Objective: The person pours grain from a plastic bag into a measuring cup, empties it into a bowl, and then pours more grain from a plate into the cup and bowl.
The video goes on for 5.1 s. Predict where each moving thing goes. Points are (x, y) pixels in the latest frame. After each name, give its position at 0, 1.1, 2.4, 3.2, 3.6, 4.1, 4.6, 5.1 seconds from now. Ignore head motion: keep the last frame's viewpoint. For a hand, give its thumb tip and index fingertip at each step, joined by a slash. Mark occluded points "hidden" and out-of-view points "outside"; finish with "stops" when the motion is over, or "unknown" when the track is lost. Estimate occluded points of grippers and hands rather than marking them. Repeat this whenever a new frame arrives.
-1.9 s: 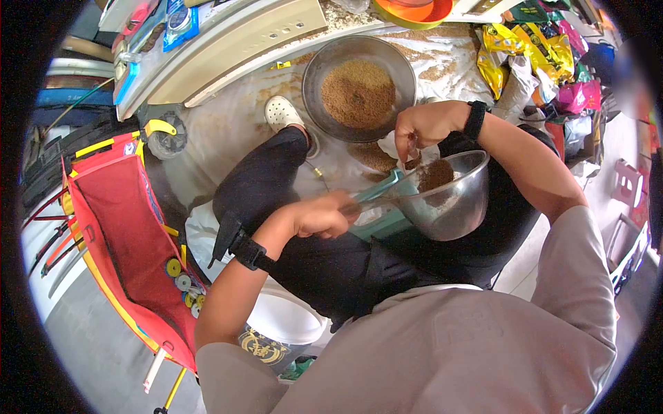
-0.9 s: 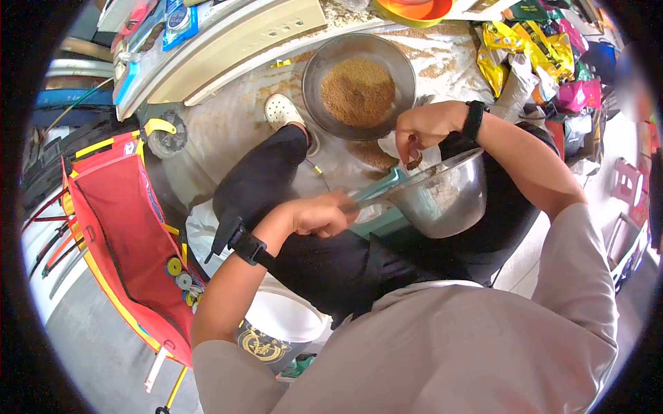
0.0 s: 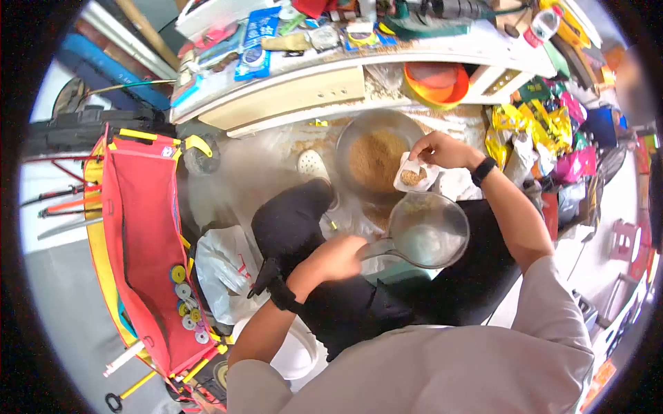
clear plastic measuring cup: (427, 230) (410, 217) (415, 212) (412, 218) (413, 215) (409, 220) stops
small translucent plastic bag: (415, 174) (408, 215) (423, 210) (459, 189) (449, 192) (435, 204) (432, 206) (423, 213)
right hand: (428, 161)/(414, 162) (453, 211)/(436, 186) (434, 204)/(430, 177) (494, 194)/(496, 165) (479, 189)/(482, 167) (456, 197)/(464, 180) (453, 213)/(461, 179) (454, 219)/(452, 186)

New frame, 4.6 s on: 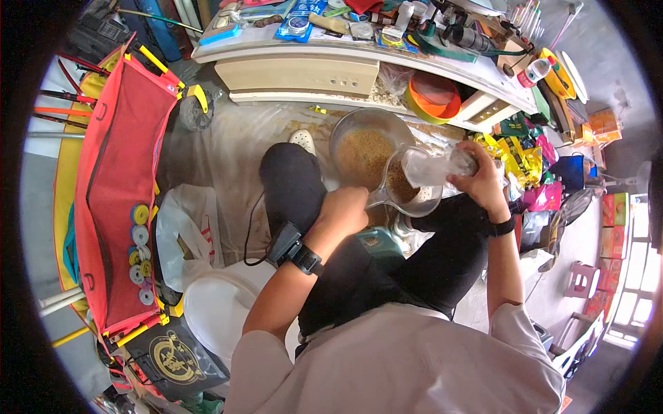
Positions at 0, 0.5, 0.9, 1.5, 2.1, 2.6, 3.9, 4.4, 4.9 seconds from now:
clear plastic measuring cup: (411, 183) (409, 185) (408, 186) (406, 188) (406, 188) (407, 188) (412, 185) (420, 174) (426, 190)
small translucent plastic bag: (435, 167) (427, 171) (427, 174) (413, 175) (418, 179) (430, 167) (397, 141) (415, 108) (408, 149)
right hand: (453, 174)/(461, 147) (452, 180)/(454, 151) (456, 178)/(457, 153) (436, 190)/(423, 171) (440, 187)/(448, 187) (463, 167)/(460, 158) (416, 170)/(405, 153) (431, 106)/(433, 98) (421, 146)/(417, 140)

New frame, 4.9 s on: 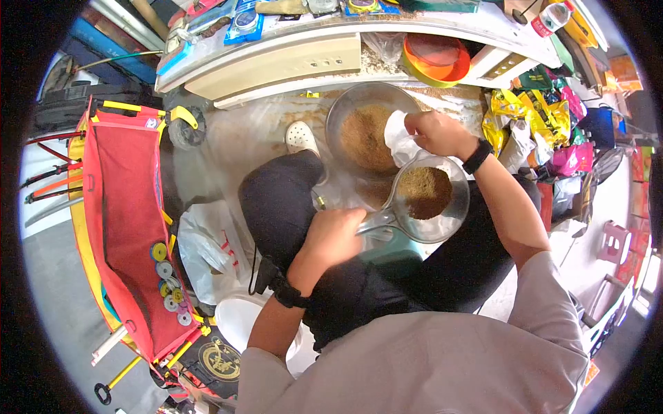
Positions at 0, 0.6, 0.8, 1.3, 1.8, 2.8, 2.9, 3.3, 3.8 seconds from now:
clear plastic measuring cup: (429, 199) (431, 199) (429, 194) (430, 201) (428, 214) (422, 228) stops
small translucent plastic bag: (406, 141) (389, 133) (384, 134) (390, 144) (396, 176) (393, 186) (392, 185) (394, 189) (391, 192)
left hand: (355, 233)/(356, 225) (358, 232)/(360, 224) (355, 232)/(357, 224) (357, 241)/(365, 233) (357, 247)/(365, 241) (354, 250)/(361, 243) stops
right hand: (421, 135)/(416, 128) (416, 157)/(406, 152) (414, 157)/(404, 154) (415, 169)/(407, 162) (408, 185)/(397, 178) (409, 202)/(392, 198) (406, 200)/(391, 195) (407, 207)/(400, 203) (408, 209)/(398, 206)

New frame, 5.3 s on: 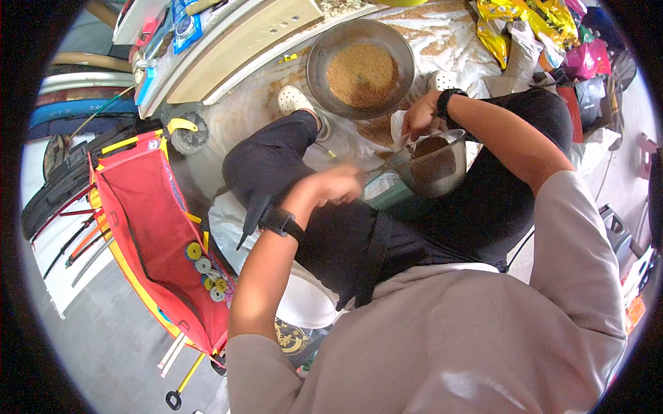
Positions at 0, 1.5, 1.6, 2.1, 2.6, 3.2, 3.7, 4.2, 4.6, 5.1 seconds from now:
clear plastic measuring cup: (429, 165) (432, 164) (431, 163) (434, 164) (431, 163) (431, 163) (433, 163) (428, 156) (396, 135) (378, 121)
small translucent plastic bag: (402, 130) (412, 140) (412, 139) (413, 140) (412, 139) (414, 140) (412, 143) (403, 125) (368, 44) (342, 71)
left hand: (353, 196)/(360, 191) (350, 197)/(360, 188) (347, 196)/(362, 187) (344, 199)/(357, 188) (341, 199)/(359, 188) (341, 199)/(352, 188) (343, 200)/(366, 190) (346, 208)/(355, 199) (335, 211)/(327, 205) (336, 205)/(330, 198)
right hand: (414, 143)/(408, 147) (419, 145)/(411, 149) (420, 146)/(412, 150) (419, 149)/(411, 154) (421, 149)/(410, 153) (420, 148)/(413, 153) (419, 150)/(413, 155) (402, 118)/(398, 120) (378, 25)/(370, 30) (377, 12)/(344, 2)

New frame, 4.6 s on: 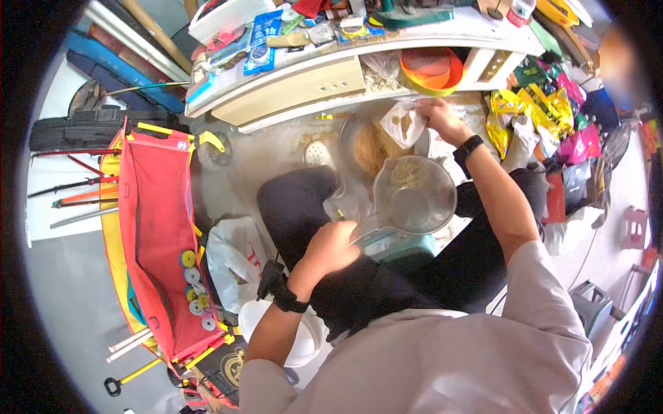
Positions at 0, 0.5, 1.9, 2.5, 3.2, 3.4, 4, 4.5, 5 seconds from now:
clear plastic measuring cup: (413, 196) (403, 182) (416, 201) (417, 199) (423, 205) (427, 194) (428, 209) (424, 207) (420, 199)
small translucent plastic bag: (404, 124) (404, 139) (420, 213) (420, 213) (417, 215) (400, 221) (414, 217) (408, 197) (460, 203)
left hand: (353, 246)/(348, 240) (355, 242)/(351, 235) (359, 248)/(355, 242) (360, 249)/(357, 243) (362, 249)/(359, 244) (361, 248)/(359, 242) (365, 248)/(364, 245) (364, 247)/(362, 243) (367, 244)/(364, 240)
right hand: (415, 111)/(408, 113) (434, 111)/(417, 98) unknown

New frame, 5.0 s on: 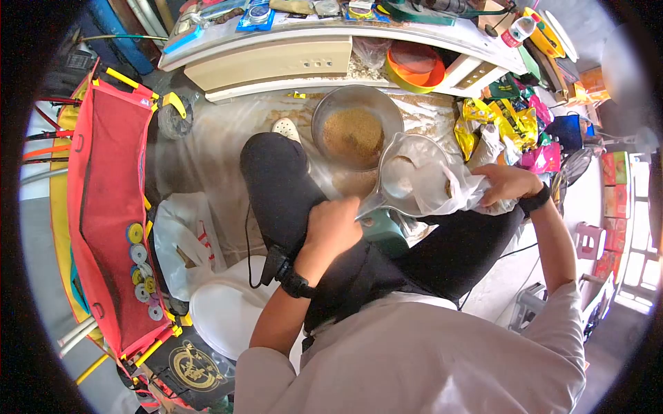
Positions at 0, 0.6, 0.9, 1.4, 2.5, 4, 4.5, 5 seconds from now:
small translucent plastic bag: (448, 185) (451, 176) (447, 173) (434, 172) (426, 173) (427, 172) (429, 173) (432, 174)
right hand: (480, 205)/(467, 175) (464, 174)/(468, 170) (462, 182)/(462, 174) (472, 206)/(448, 148) (458, 181)/(445, 160) (460, 171)/(458, 163) (465, 165)/(463, 158) (478, 169)/(466, 167)

